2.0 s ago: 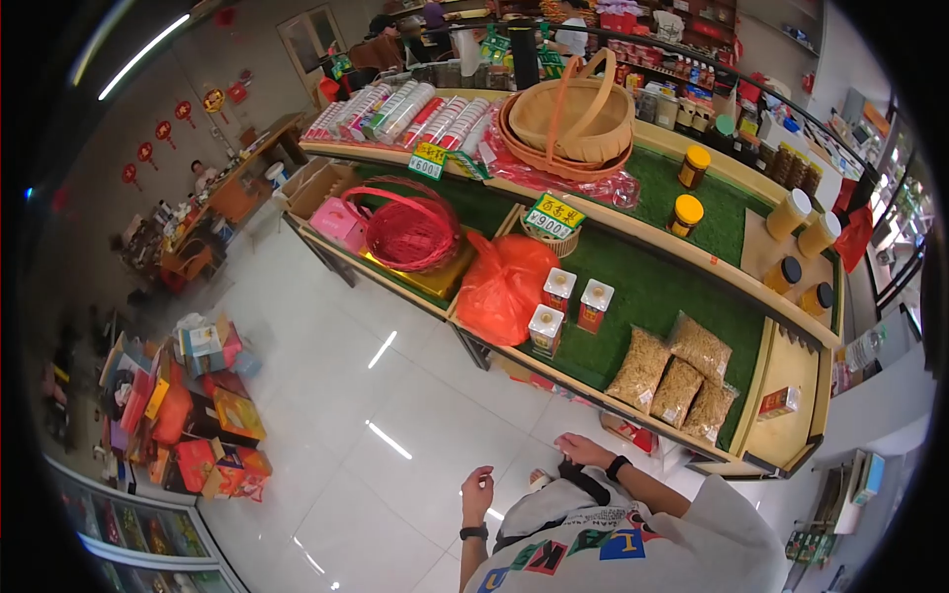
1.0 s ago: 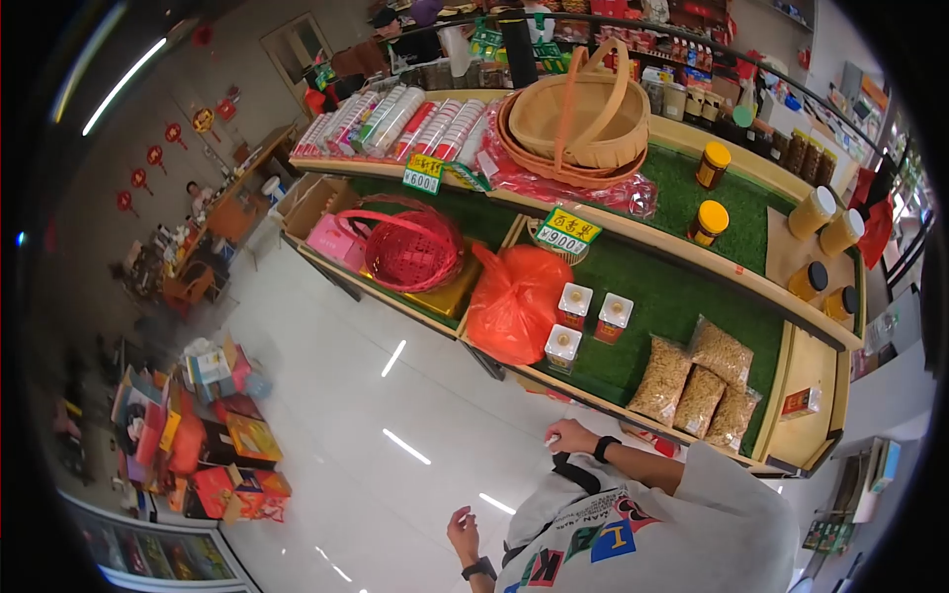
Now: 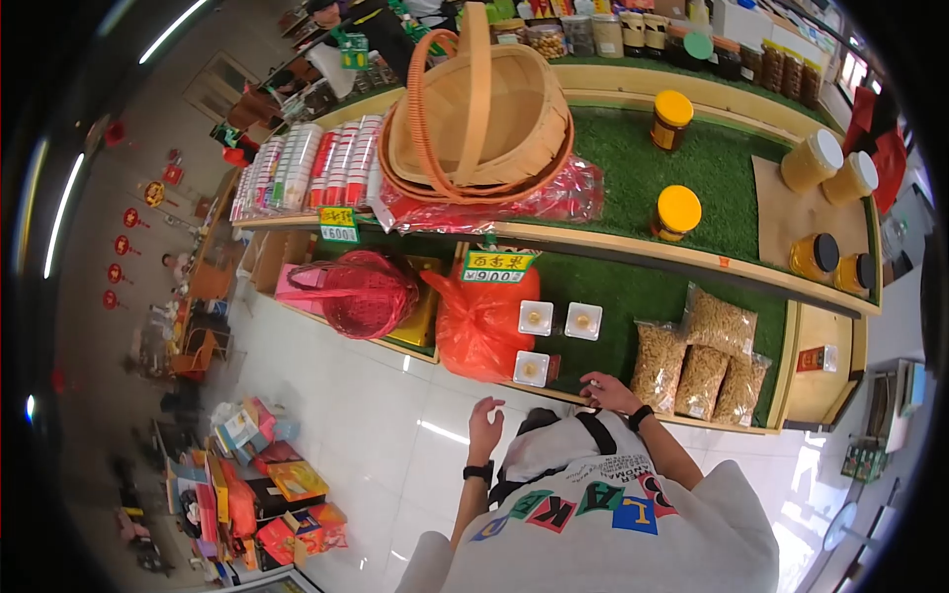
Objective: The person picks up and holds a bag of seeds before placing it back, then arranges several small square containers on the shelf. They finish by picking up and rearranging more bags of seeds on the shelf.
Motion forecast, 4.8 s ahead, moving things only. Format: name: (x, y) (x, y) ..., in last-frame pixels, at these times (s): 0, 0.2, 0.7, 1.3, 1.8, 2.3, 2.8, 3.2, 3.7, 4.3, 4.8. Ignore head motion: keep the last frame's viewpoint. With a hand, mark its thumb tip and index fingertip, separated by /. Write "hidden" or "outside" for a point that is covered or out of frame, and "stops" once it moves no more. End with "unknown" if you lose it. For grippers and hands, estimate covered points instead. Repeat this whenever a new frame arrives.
small square box with white top: (534, 368) (534, 368) (534, 368) (534, 373) (526, 369) (509, 372) (537, 397) (552, 417) (588, 465) (628, 486) (683, 498)
left hand: (498, 412)/(501, 402) (507, 398)/(509, 389) (510, 377)/(504, 356) (515, 392)/(522, 350) (529, 386)/(523, 349) (509, 391)/(513, 355) (529, 414)/(541, 380) (545, 434)/(557, 396) (573, 486)/(589, 454) (612, 499)/(638, 477) (672, 510)/(697, 493)
right hand: (590, 388)/(582, 382) (597, 390)/(591, 377) (583, 387)/(578, 381) (556, 391)/(560, 366) (526, 380)/(536, 345) (516, 379)/(526, 355) (542, 403)/(557, 383) (557, 421)/(572, 400) (581, 481)/(602, 461) (624, 495)/(647, 484) (669, 505)/(691, 496)

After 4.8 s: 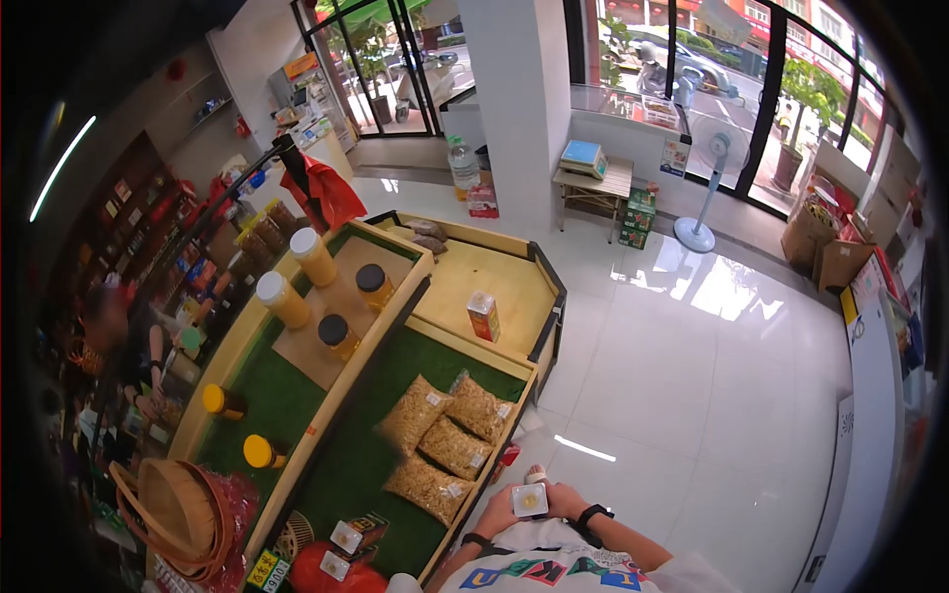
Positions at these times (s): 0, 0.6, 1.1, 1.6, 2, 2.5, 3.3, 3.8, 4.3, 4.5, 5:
small square box with white top: (529, 500) (551, 453) (583, 437) (631, 406) (635, 396) (618, 349) (566, 317) (548, 289) (529, 269) (520, 271) (508, 273)
left hand: (533, 515)/(525, 488) (551, 462)/(544, 435) (592, 445)/(582, 417) (644, 412)/(635, 379) (646, 395)/(637, 369) (623, 339)/(614, 316) (573, 308)/(551, 291) (555, 273)/(531, 267) (532, 256)/(510, 252) (523, 261)/(502, 257) (512, 261)/(489, 259)
right hand: (538, 511)/(539, 486) (553, 465)/(558, 439) (593, 447)/(597, 424) (637, 414)/(641, 388) (640, 404)/(643, 380) (618, 353)/(620, 333) (574, 312)/(563, 296) (556, 277)/(542, 268) (537, 259)/(520, 251) (526, 259)/(512, 253) (514, 266)/(498, 258)

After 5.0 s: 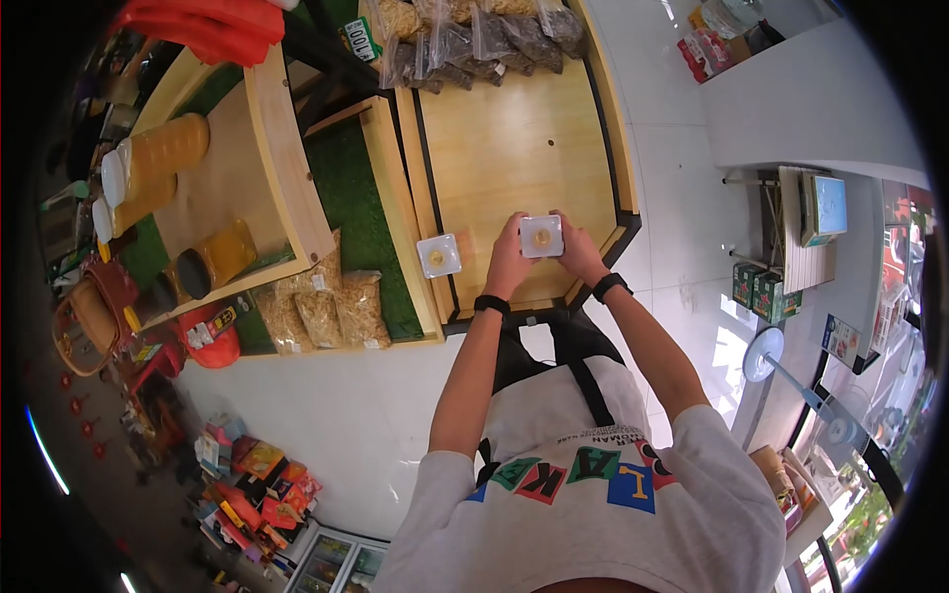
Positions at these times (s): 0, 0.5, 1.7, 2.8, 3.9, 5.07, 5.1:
left hand: (544, 257)/(526, 214) (519, 335)/(511, 311) (470, 446)/(469, 437) (468, 465)/(468, 458) (413, 460)/(412, 454) (372, 449)/(375, 446) (370, 448)/(373, 445)
right hand: (551, 249)/(551, 213) (553, 245)/(552, 214) (546, 335)/(553, 334) (443, 383)/(438, 378) (391, 378)/(389, 372) (359, 380)/(357, 373) (357, 379)/(354, 373)

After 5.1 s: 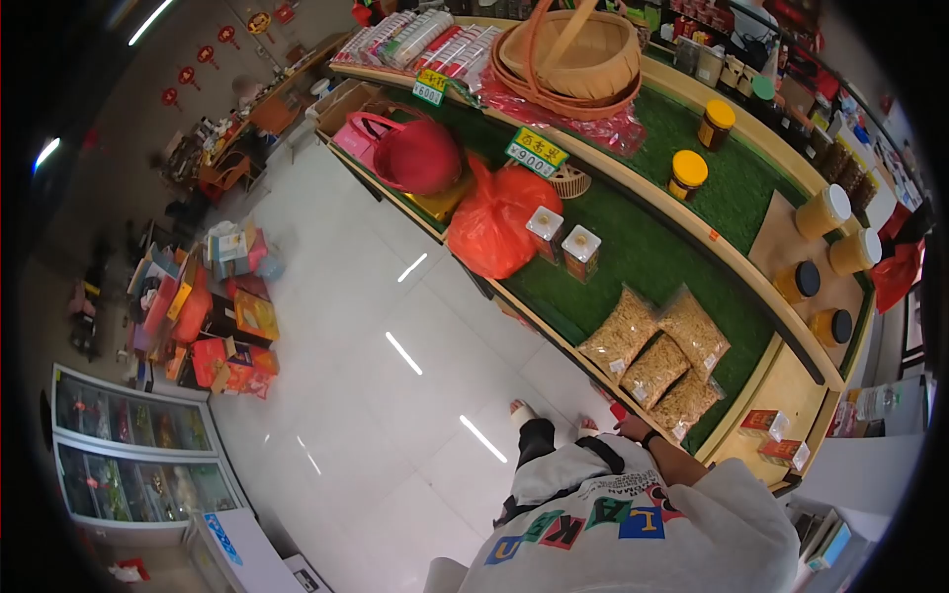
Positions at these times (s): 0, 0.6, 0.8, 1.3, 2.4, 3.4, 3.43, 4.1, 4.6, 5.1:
small square box with white top: (581, 252) (581, 252) (581, 252) (581, 252) (581, 252) (579, 258) (580, 259) (568, 274) (543, 290) (542, 293)
left hand: (520, 492)/(521, 491) (463, 460)/(468, 456) (450, 432)/(454, 430) (454, 406)/(448, 397) (525, 302)/(532, 282) (568, 251)/(587, 226) (568, 252)/(587, 227) (551, 268)/(578, 251) (528, 282)/(554, 266) (526, 292)/(552, 275)
right hand: (618, 438)/(614, 431) (549, 394)/(544, 392) (550, 384)/(543, 384) (546, 372)/(541, 368) (572, 306)/(571, 308) (574, 258)/(597, 240) (574, 259)/(596, 241) (557, 269)/(586, 259) (537, 288)/(561, 278) (531, 293)/(560, 287)

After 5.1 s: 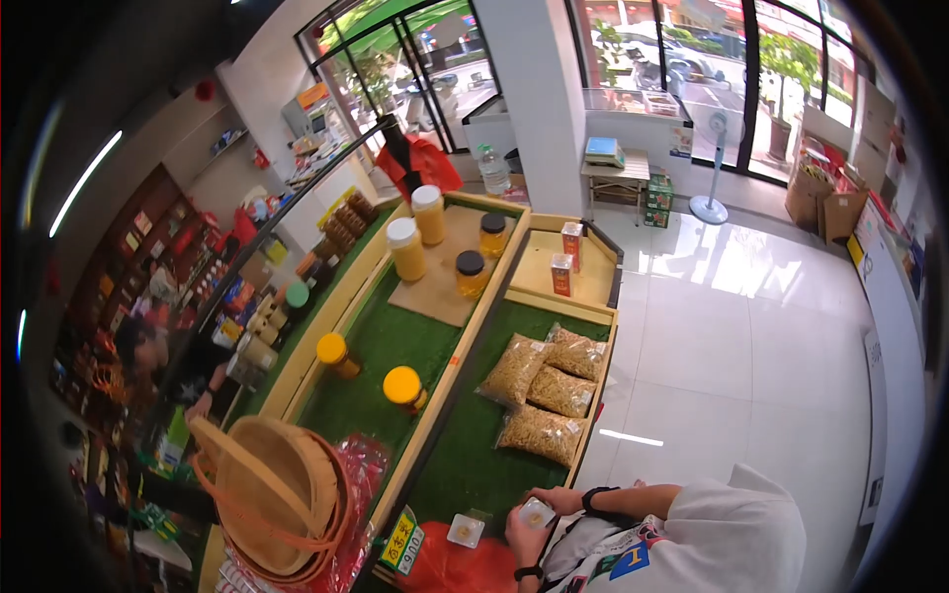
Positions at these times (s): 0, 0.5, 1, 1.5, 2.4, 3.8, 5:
small square box with white top: (535, 514) (583, 494) (667, 452) (700, 441) (695, 372) (654, 329) (691, 255)
left hand: (548, 524)/(523, 507) (603, 503)/(580, 479) (682, 466)/(656, 425) (720, 450)/(706, 417) (709, 375)/(693, 349) (664, 330)/(645, 314) (696, 250)/(680, 241)
right hand: (543, 522)/(526, 499) (597, 498)/(575, 464) (681, 459)/(675, 429) (711, 446)/(710, 419) (700, 378)/(697, 353) (662, 335)/(653, 318) (697, 258)/(678, 239)

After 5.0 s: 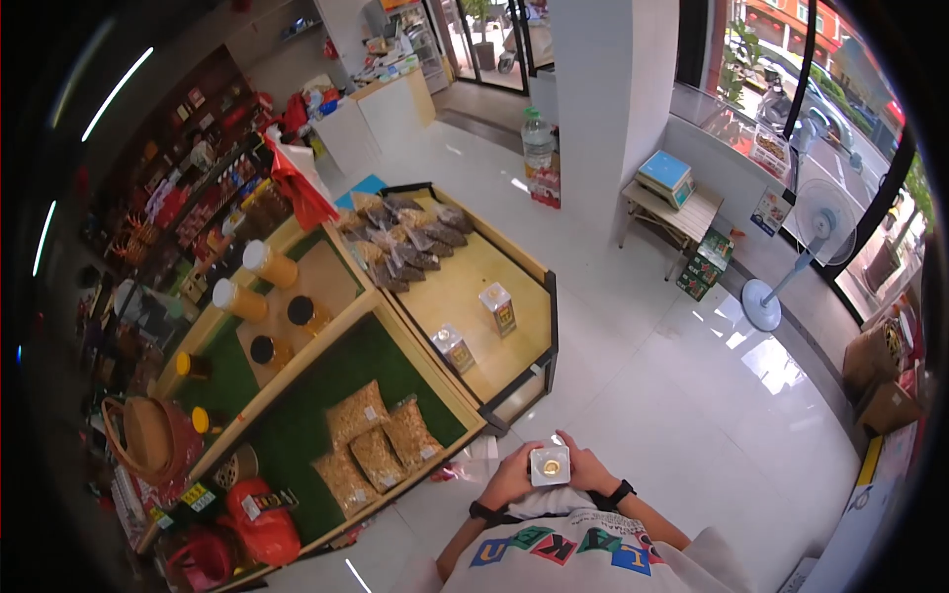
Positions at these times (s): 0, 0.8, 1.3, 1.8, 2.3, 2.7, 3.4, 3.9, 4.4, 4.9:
small square box with white top: (550, 467) (532, 415) (486, 371) (483, 381) stops
left hand: (550, 476)/(543, 446) (527, 417)/(516, 391) (485, 375)/(466, 355) (480, 384)/(463, 367) (480, 388)/(460, 374) (484, 446)/(483, 446) (516, 469)/(516, 468) (522, 499)/(519, 498) (523, 539)/(523, 540) (513, 572)/(513, 570)
right hand: (554, 476)/(560, 432) (534, 421)/(532, 392) (495, 371)/(482, 347) (495, 381)/(481, 360) (497, 383)/(490, 362) (545, 394)/(548, 392) (596, 416)/(590, 418) (605, 437)/(602, 440) (572, 467)/(575, 464) (549, 496)/(554, 492)

